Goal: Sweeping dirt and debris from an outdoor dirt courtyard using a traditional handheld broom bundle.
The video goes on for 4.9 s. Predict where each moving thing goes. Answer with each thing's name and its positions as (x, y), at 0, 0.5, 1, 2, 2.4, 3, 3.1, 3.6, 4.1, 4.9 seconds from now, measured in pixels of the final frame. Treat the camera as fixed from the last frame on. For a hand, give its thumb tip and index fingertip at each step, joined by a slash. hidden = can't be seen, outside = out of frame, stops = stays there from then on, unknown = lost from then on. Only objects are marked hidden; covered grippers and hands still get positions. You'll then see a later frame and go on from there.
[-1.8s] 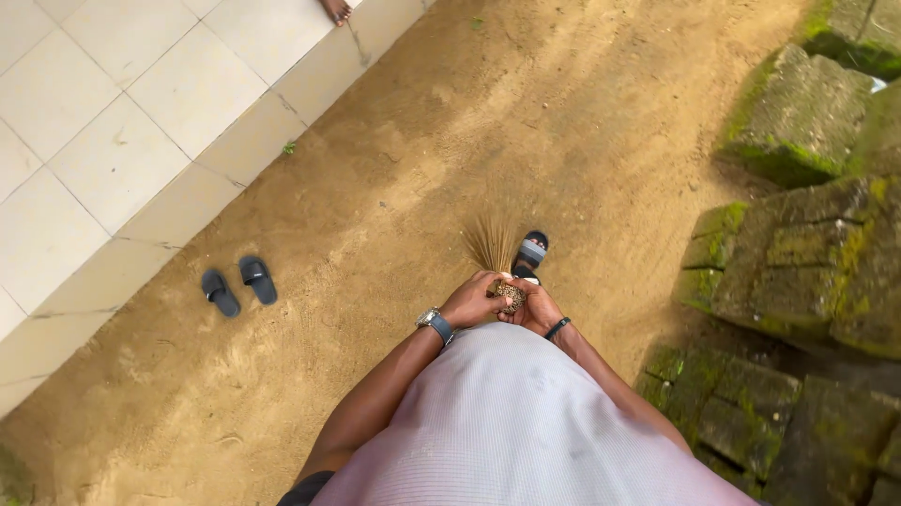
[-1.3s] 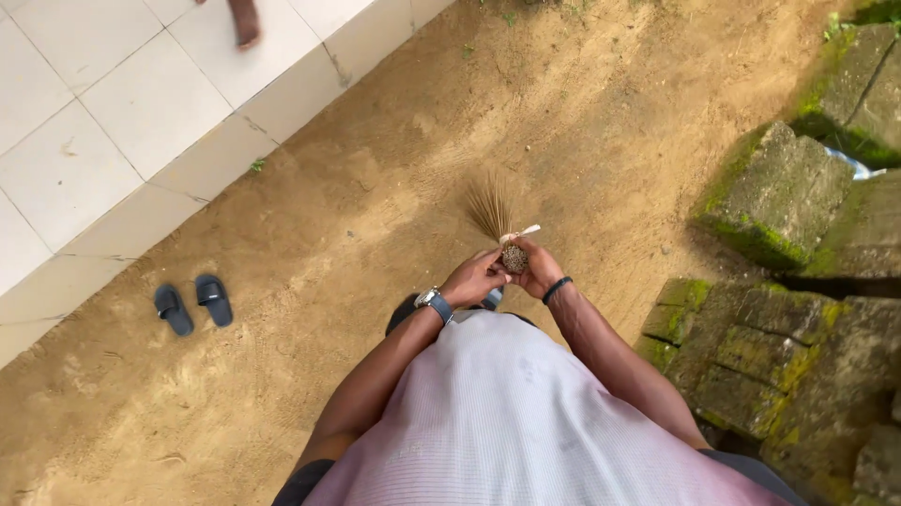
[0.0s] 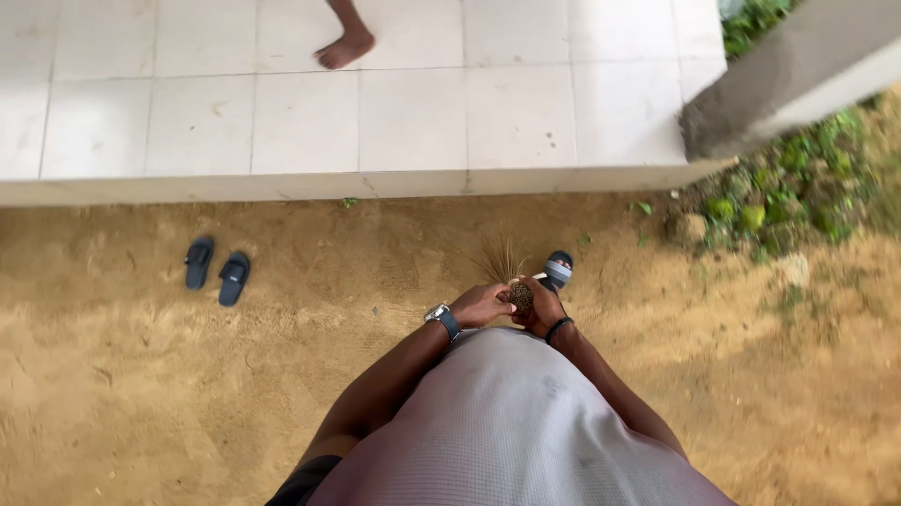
straw broom bundle: (511, 281) (507, 201) (527, 202) (621, 339) (683, 324) (785, 294) (796, 293) (834, 314) (816, 351) (750, 417)
left hand: (513, 310)/(510, 293) (535, 197)/(525, 203) (527, 204)/(509, 218) (641, 332)/(606, 319) (701, 319)/(661, 305) (810, 287)/(768, 277) (820, 284)/(773, 275) (857, 307)/(807, 299) (835, 345)/(803, 331) (772, 416)/(742, 398)
right hand: (524, 276)/(512, 284) (521, 171)/(511, 191) (512, 187)/(513, 211) (650, 323)/(615, 335) (716, 323)/(671, 318) (814, 289)/(767, 287) (826, 286)/(779, 286) (871, 306)/(817, 306) (851, 345)/(799, 339) (782, 413)/(739, 397)

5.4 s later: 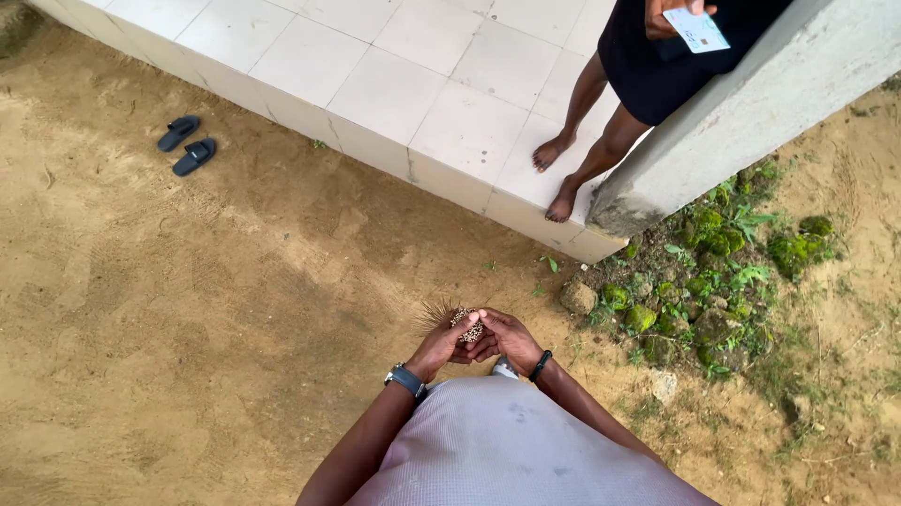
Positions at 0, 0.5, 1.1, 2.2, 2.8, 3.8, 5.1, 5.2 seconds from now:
straw broom bundle: (460, 322) (510, 303) (529, 289) (364, 226) (350, 182) (346, 146) (266, 189) (226, 192)
left hand: (470, 314)/(468, 313) (518, 295)/(518, 295) (553, 307)/(538, 289) (398, 247)/(372, 239) (357, 183)/(354, 184) (330, 167)/(332, 166) (278, 187)/(286, 193) (277, 189)/(282, 196)
right hand: (487, 311)/(469, 317) (531, 291)/(511, 296) (553, 289)/(536, 301) (383, 234)/(376, 241) (354, 166)/(354, 184) (355, 144)/(360, 150) (277, 187)/(284, 191) (252, 180)/(255, 184)

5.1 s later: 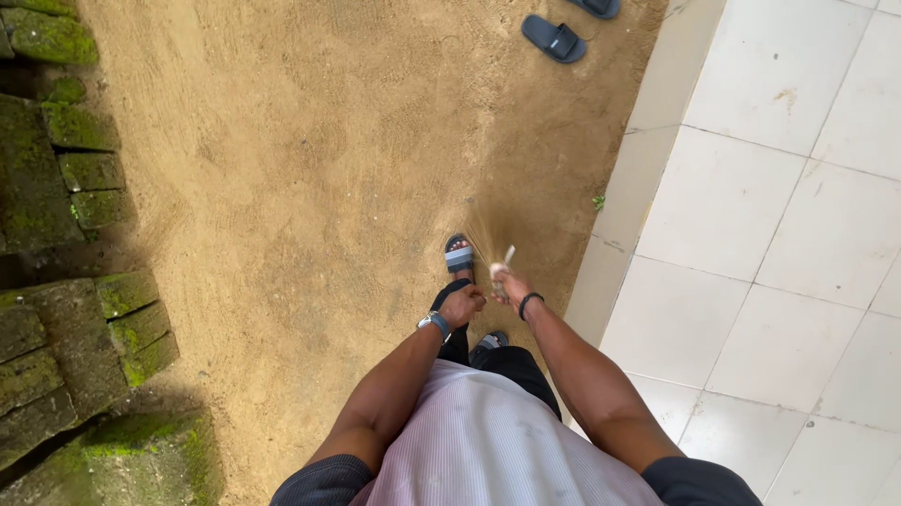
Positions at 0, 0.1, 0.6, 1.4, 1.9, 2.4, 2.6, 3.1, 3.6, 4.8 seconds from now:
straw broom bundle: (491, 253) (471, 223) (505, 233) (530, 223) (505, 309) (473, 406) (485, 469) (459, 426) (370, 345) (287, 381)
left hand: (486, 299)/(484, 297) (484, 295)/(481, 289) (486, 288)/(474, 272) (557, 309)/(526, 280) (539, 338)/(535, 329) (531, 420)/(514, 412) (531, 450)/(516, 441) (525, 459)/(515, 455) (459, 435)/(451, 429) (347, 471)/(345, 461)
right hand: (494, 275)/(493, 276) (489, 262)/(489, 255) (505, 248)/(505, 252) (569, 255)/(567, 256) (541, 303)/(544, 302) (518, 423)/(505, 407) (535, 474)/(516, 464) (493, 429)/(476, 420) (407, 362)/(398, 348) (330, 415)/(339, 395)

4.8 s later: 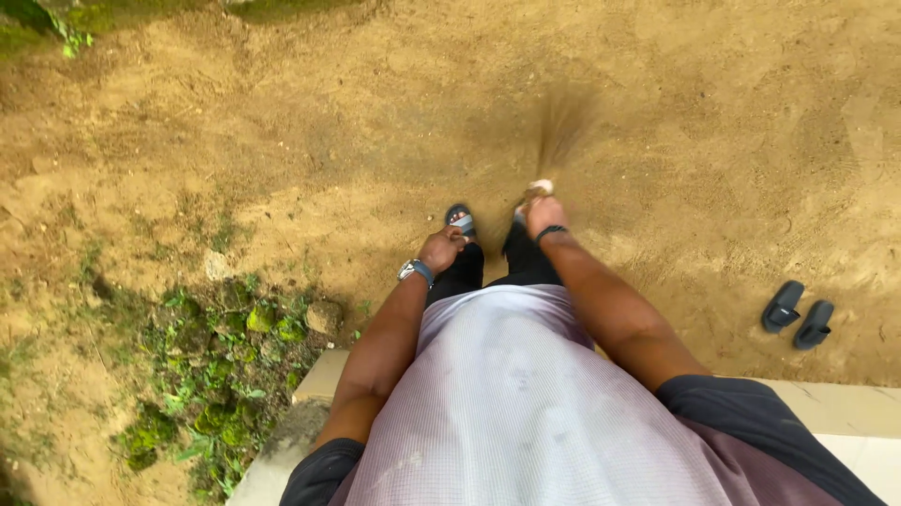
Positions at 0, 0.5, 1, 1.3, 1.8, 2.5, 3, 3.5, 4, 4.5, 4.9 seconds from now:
straw broom bundle: (552, 152) (473, 141) (638, 76) (715, 36) (646, 44) (628, 68) (533, 102) (518, 77) (592, 10) (593, 32) (552, 66)
left hand: (465, 240)/(461, 229) (482, 167)/(485, 171) (614, 99)/(614, 109) (656, 70)/(659, 77) (631, 49)/(614, 63) (579, 72)/(577, 76) (458, 81)/(469, 88) (447, 39)/(440, 55) outside/(498, 9) (509, 3)/(503, 10) (492, 43)/(468, 51)
right hand: (517, 206)/(535, 209) (496, 211)/(502, 193) (632, 182)/(632, 177) (627, 172)/(624, 171) (663, 84)/(634, 97) (607, 47)/(568, 48) (478, 64)/(466, 61) (411, 19)/(418, 16) outside outside outside

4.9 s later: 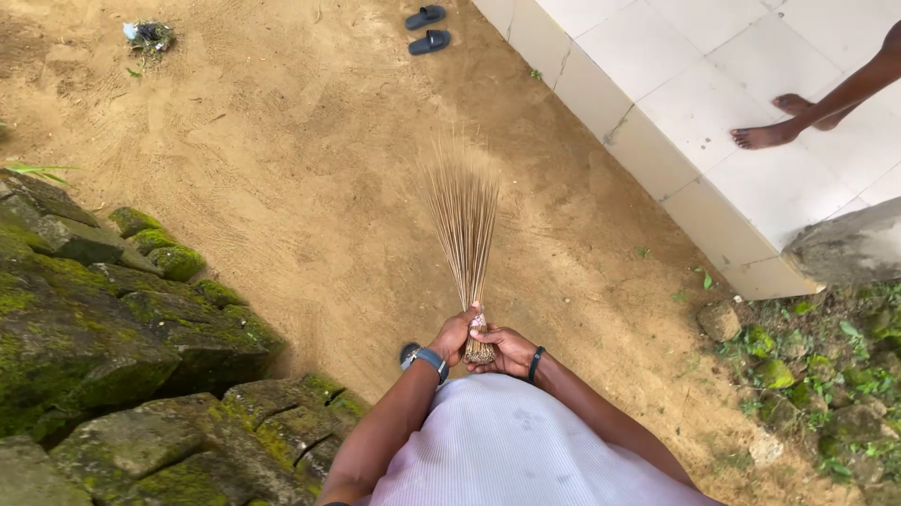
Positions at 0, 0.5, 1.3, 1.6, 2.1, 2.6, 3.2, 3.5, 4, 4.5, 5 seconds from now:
straw broom bundle: (467, 260) (477, 254) (456, 248) (454, 250) (464, 262) (468, 241) (475, 228) (490, 266) (539, 313) (555, 339) (515, 309)
left hand: (476, 304)/(487, 316) (478, 287)/(509, 299) (479, 294)/(485, 297) (473, 292)/(481, 296) (483, 289)/(492, 295) (490, 281)/(496, 283) (499, 281)/(502, 285) (504, 293)/(491, 293) (528, 318)/(521, 311) (524, 325)/(520, 320) (470, 298)/(469, 301)
right hand: (476, 331)/(468, 335) (510, 332)/(493, 343) (492, 344)/(490, 349) (493, 341)/(493, 348) (501, 339)/(497, 341) (517, 321)/(503, 328) (503, 329)/(497, 327) (519, 307)/(506, 311) (544, 326)/(544, 333) (569, 354)/(573, 364) (519, 308)/(530, 339)

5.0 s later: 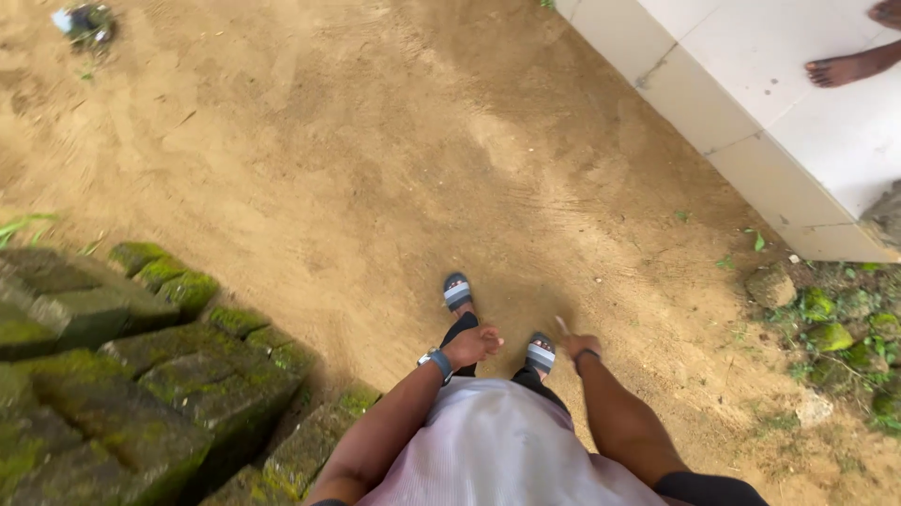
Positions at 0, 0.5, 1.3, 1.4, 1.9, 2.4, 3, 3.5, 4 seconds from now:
straw broom bundle: (552, 320) (440, 228) (661, 320) (663, 309) (639, 267) (657, 219) (670, 192) (758, 211) (765, 207)
left hand: (503, 339)/(502, 334) (497, 298)/(497, 290) (516, 267)/(513, 269) (527, 252)/(521, 252) (555, 257)/(554, 259) (648, 242)/(661, 211) (711, 229)/(731, 185) (724, 234)/(745, 194) (733, 235)/(750, 196)
right hand: (556, 322)/(570, 352) (495, 273)/(496, 263) (677, 319)/(675, 334) (683, 317)/(681, 329) (657, 293)/(652, 287) (675, 240)/(686, 222) (741, 191)/(737, 161) (804, 218)/(802, 178) (812, 218)/(806, 165)

